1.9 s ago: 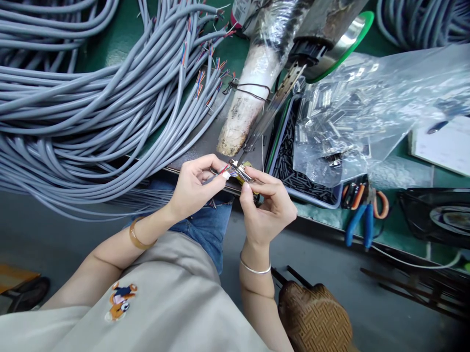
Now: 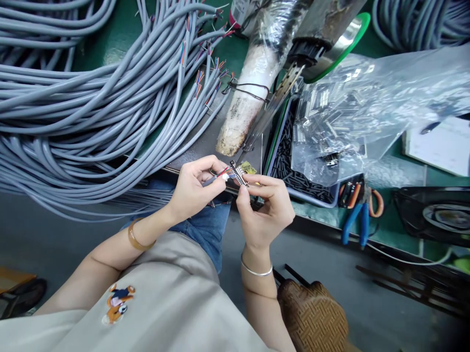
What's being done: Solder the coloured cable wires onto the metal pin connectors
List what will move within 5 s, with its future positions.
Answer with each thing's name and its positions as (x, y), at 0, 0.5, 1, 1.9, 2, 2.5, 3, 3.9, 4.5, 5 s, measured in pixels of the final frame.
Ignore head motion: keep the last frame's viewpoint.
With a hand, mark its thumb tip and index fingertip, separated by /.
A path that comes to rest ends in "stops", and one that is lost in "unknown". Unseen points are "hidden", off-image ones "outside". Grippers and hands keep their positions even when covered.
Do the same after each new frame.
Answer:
right hand: (241, 186)/(242, 194) (242, 179)/(243, 187) (241, 176)/(244, 185) (238, 179)/(241, 185) (238, 177)/(241, 183) (239, 176)/(241, 183) (272, 186)/(275, 180) (241, 184)/(243, 187) stops

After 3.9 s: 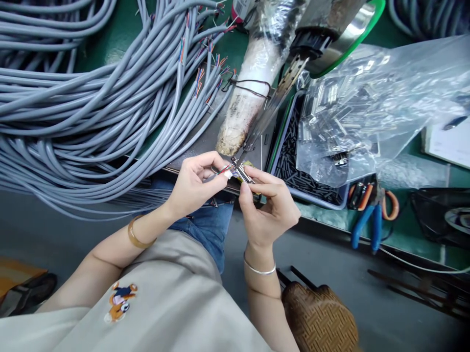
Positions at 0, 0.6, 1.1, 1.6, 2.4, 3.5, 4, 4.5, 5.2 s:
left hand: (234, 175)/(225, 178) (233, 175)/(226, 178) (232, 176)/(225, 180) (229, 177)/(222, 180) (229, 173)/(227, 177) (225, 177)/(219, 179) (226, 176)/(222, 178) stops

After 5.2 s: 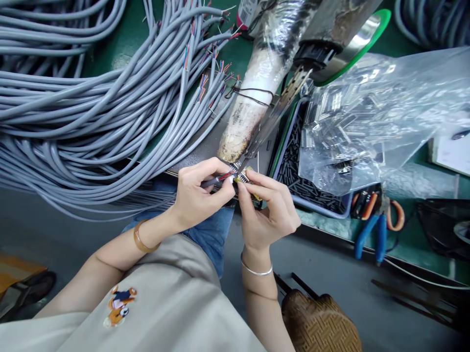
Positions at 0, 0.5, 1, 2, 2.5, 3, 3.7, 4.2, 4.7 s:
grey cable with coloured wires: (210, 183) (211, 193) (205, 207) (204, 213) (205, 212) (204, 213) (206, 212) (205, 197) (209, 189)
metal pin connector: (239, 173) (239, 184) (233, 211) (230, 203) (236, 203) (233, 214) (234, 206) (232, 194) (236, 180)
thin solder wire: (258, 161) (268, 166) (296, 228) (258, 189) (258, 195) (261, 189) (256, 178) (261, 197) (265, 172)
left hand: (228, 179)/(229, 184) (229, 193)/(225, 191) (220, 213)/(216, 203) (224, 220)/(225, 209) (223, 219)/(226, 211) (233, 222)/(222, 216) (233, 225)/(224, 219) (228, 203)/(214, 198) (229, 189)/(219, 188)
right hand: (239, 185)/(241, 187) (240, 196)/(243, 201) (305, 296)/(272, 264) (226, 215)/(218, 213) (225, 220)/(221, 216) (252, 218)/(254, 209) (241, 209)/(237, 197) (286, 223)/(306, 214) (242, 197)/(241, 203)

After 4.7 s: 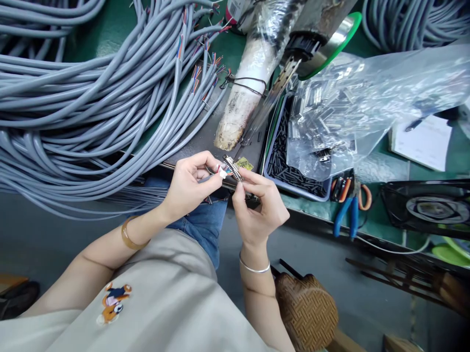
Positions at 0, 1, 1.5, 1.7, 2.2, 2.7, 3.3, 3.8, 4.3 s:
thin solder wire: (259, 159) (265, 155) hidden hidden hidden hidden (260, 148) (258, 146) (255, 156)
left hand: (227, 177)/(217, 177) (230, 176)/(220, 174) (225, 173)/(219, 172) (224, 171)/(218, 171) (227, 170)/(219, 169) (229, 167)/(219, 168) (224, 169)/(217, 169) (224, 167)/(217, 169) (231, 189)/(223, 184)
right hand: (238, 184)/(238, 189) (238, 179)/(240, 183) (237, 179)/(238, 183) (236, 177)/(237, 181) (237, 175)/(238, 178) (236, 174)/(237, 176) (235, 174)/(236, 177) (232, 174)/(232, 177) (239, 186)/(235, 183)

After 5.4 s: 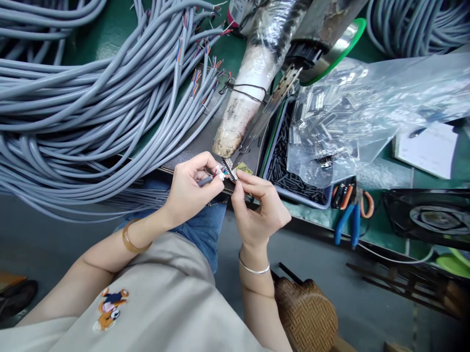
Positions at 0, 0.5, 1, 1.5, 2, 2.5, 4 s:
grey cable with coloured wires: (206, 181) (207, 178) (211, 183) (200, 213) (193, 211) (201, 197) (205, 179)
metal pin connector: (230, 170) (235, 168) (236, 182) (233, 210) (228, 199) (226, 192) (232, 173)
thin solder wire: (259, 158) (257, 152) (272, 175) (252, 170) (244, 172) (258, 189) hidden
left hand: (223, 179)/(216, 180) (228, 175)/(220, 177) (232, 189)/(219, 186) (226, 220)/(220, 215) (214, 218)/(209, 214) (222, 203)/(211, 199) (226, 176)/(217, 178)
right hand: (236, 184)/(237, 188) (237, 181)/(238, 182) (252, 208)/(252, 212) (242, 201)/(247, 208) (229, 208)/(234, 211) (271, 212)/(280, 204) (232, 187)/(234, 194)

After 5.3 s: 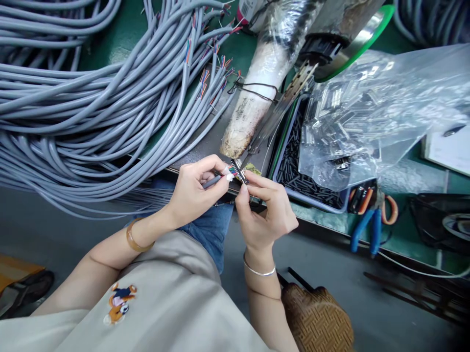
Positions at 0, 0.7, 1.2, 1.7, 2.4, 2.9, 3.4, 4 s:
grey cable with coloured wires: (212, 181) (211, 178) (213, 180) (212, 200) (207, 214) (201, 206) (200, 202) (204, 211)
metal pin connector: (239, 172) (238, 169) (240, 169) (244, 193) (253, 213) (243, 206) (240, 205) (243, 208)
thin solder wire: hidden hidden (266, 154) (269, 171) (277, 189) (276, 186) (284, 197) (272, 185)
left hand: (231, 178)/(227, 182) (228, 174)/(229, 179) (228, 175)/(230, 180) (230, 203)/(233, 198) (219, 218)/(228, 215) (216, 206)/(218, 212) (218, 205)/(216, 213) (222, 216)/(223, 216)
right hand: (241, 186)/(242, 191) (241, 182)/(242, 185) (238, 182)/(240, 186) (245, 198)/(248, 203) (252, 218)/(254, 224) (266, 210)/(269, 214) (272, 232)/(280, 219) (267, 208)/(254, 204)

